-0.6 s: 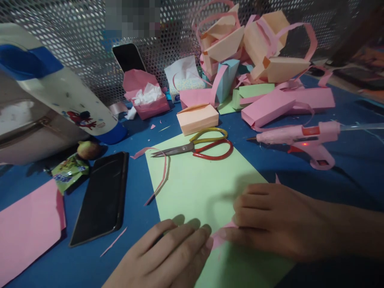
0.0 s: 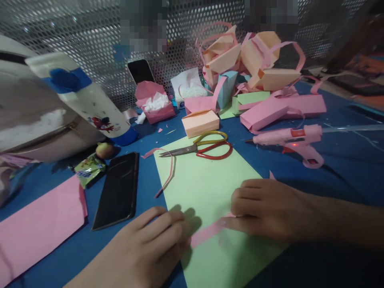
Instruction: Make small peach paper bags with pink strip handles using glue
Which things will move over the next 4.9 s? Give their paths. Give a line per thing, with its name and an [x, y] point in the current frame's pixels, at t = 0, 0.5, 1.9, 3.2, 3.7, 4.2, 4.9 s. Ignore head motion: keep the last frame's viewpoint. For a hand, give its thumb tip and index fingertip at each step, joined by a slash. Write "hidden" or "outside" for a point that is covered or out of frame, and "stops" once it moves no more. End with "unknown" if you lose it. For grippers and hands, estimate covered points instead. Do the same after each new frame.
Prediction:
long pink paper strip: [211, 230] [228, 226] [244, 221] [263, 216] [257, 218] [255, 216] [259, 215]
left hand: [181, 243]/[196, 242] [209, 220]/[209, 224] [218, 240]/[233, 225] [237, 224]/[250, 210] [211, 231]/[238, 214] [217, 230]/[253, 223] [219, 232]/[252, 222]
right hand: [235, 224]/[226, 223] [233, 216]/[226, 219] [271, 212]/[265, 213] [291, 206]/[275, 207] [280, 208]/[265, 214] [275, 215]/[268, 215] [284, 236]/[278, 204]

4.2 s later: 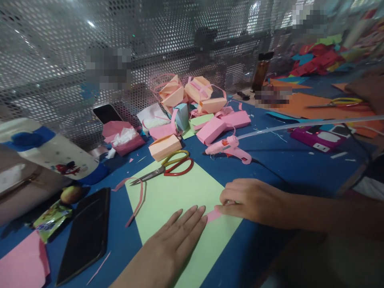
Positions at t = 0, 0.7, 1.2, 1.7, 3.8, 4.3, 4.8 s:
long pink paper strip: [211, 216] [213, 214] [200, 225] [203, 216] [186, 235] [190, 230] [190, 229]
left hand: [183, 240]/[209, 222] [183, 240]/[208, 222] [178, 233]/[180, 232] [191, 223]/[191, 241] unknown
right hand: [223, 210]/[222, 212] [234, 226]/[226, 200] [220, 219]/[218, 207] [219, 211]/[214, 218] [201, 243]/[185, 251] [217, 202]/[204, 198] [224, 185]/[213, 182]

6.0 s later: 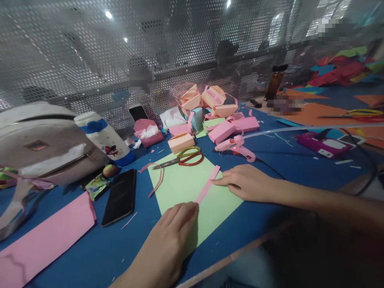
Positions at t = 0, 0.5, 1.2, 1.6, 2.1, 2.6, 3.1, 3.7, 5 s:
long pink paper strip: [201, 197] [196, 206] [196, 204] [198, 201] [190, 221] [205, 214] [217, 217] [185, 189] [185, 223]
left hand: [184, 235]/[204, 209] [144, 277]/[181, 247] [185, 283]/[191, 236] [175, 243]/[187, 227] [183, 243]/[185, 230] [180, 224]/[183, 212] [183, 205]/[186, 209] [185, 186]/[183, 186] [206, 197]/[192, 197]
right hand: [230, 184]/[210, 184] [226, 188]/[209, 186] [230, 185]/[211, 184] [231, 172]/[221, 171] [196, 212]/[196, 211] [193, 224]/[189, 213] [192, 215]/[187, 206] [189, 195]/[189, 194] [189, 172]/[194, 165]

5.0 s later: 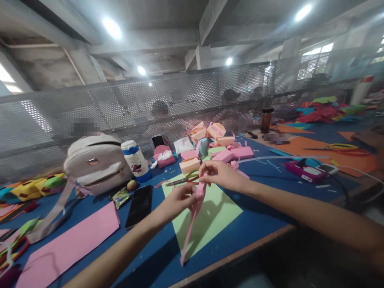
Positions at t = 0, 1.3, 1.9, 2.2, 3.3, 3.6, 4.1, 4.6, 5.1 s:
long pink paper strip: [194, 214] [199, 211] [199, 217] [197, 217] [201, 216] [204, 213] [208, 211] [204, 212] [195, 219]
left hand: [207, 195]/[199, 200] [198, 210]/[195, 222] [189, 218]/[187, 224] [186, 217]/[192, 218] [190, 218]/[197, 209] [195, 214]/[204, 212] [188, 221]/[203, 213] [180, 222]/[194, 217] [172, 225]/[188, 221]
right hand: [197, 181]/[201, 177] [205, 207]/[204, 211] [206, 209]/[205, 213] [206, 207]/[201, 215] [209, 207]/[208, 211] [207, 207]/[205, 213] [222, 200]/[217, 203] [238, 197]/[227, 197] [207, 216]/[198, 213]

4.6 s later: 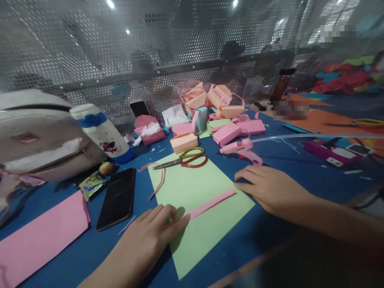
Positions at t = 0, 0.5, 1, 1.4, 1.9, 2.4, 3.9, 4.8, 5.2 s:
long pink paper strip: [204, 208] [191, 216] [195, 215] [205, 212] [202, 230] [215, 229] [204, 229] [207, 226] [198, 229]
left hand: [172, 224]/[191, 215] [160, 228]/[183, 219] [128, 248]/[158, 237] [189, 218]/[180, 218] [213, 185]/[208, 195] [195, 182]/[190, 193] [194, 187]/[191, 200] [197, 186]/[192, 198] [195, 190]/[192, 202]
right hand: [250, 187]/[234, 187] [209, 213]/[196, 208] [241, 197]/[230, 196] [243, 191]/[241, 194] [223, 176]/[227, 181] [188, 183]/[198, 190] [193, 184]/[206, 196] [193, 187]/[204, 191] [194, 187]/[203, 192]

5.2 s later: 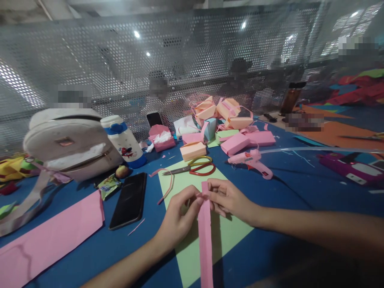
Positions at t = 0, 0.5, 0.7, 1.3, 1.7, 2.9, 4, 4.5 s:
long pink paper strip: [205, 235] [209, 235] [207, 233] [211, 231] [210, 234] [211, 232] [205, 224] [210, 225]

